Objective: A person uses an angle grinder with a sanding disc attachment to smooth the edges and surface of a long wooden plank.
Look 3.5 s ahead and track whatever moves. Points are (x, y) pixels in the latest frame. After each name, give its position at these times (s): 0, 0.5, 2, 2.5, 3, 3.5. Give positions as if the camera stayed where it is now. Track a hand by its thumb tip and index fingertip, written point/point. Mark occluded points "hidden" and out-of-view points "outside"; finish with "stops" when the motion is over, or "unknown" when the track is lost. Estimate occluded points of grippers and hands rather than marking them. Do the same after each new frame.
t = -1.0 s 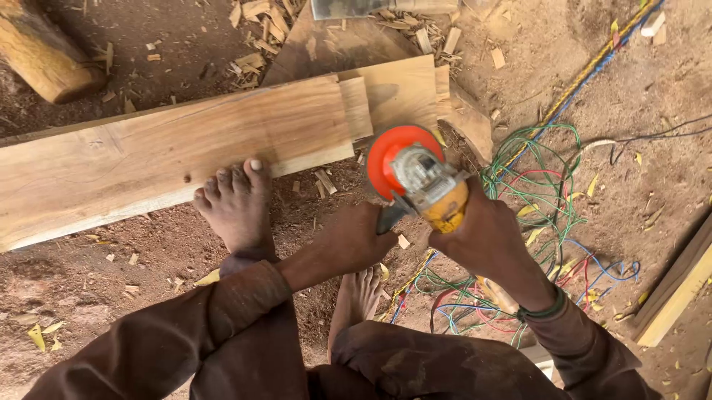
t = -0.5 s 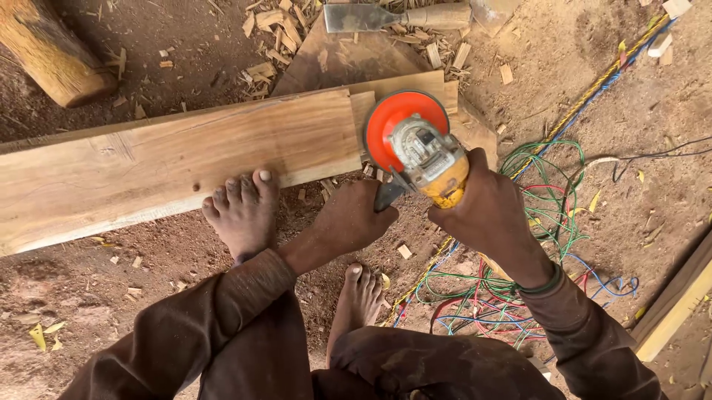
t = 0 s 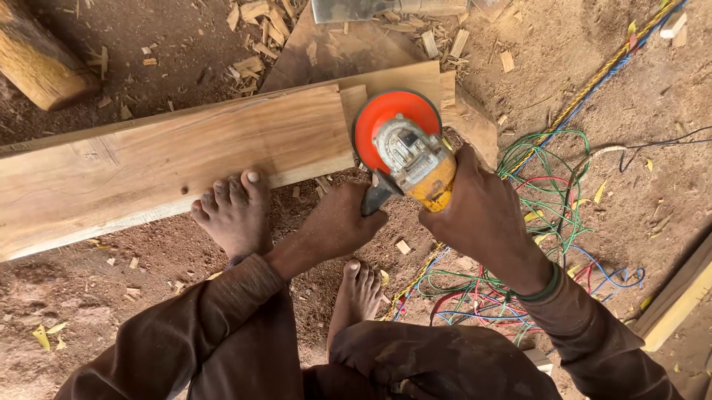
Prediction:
yellow angle grinder with orange sanding disc: (409, 153) (434, 153) (409, 118) (403, 122) (404, 142) (402, 138)
left hand: (383, 219)/(367, 219) (398, 217)/(381, 212) (379, 188)/(360, 189) (378, 191)/(363, 193) (378, 208)/(363, 210) (377, 200)/(359, 205)
right hand: (423, 209)/(454, 164) (442, 213)/(479, 172) (425, 180)/(457, 132) (422, 179)/(453, 129) (423, 196)/(451, 146) (418, 190)/(447, 145)

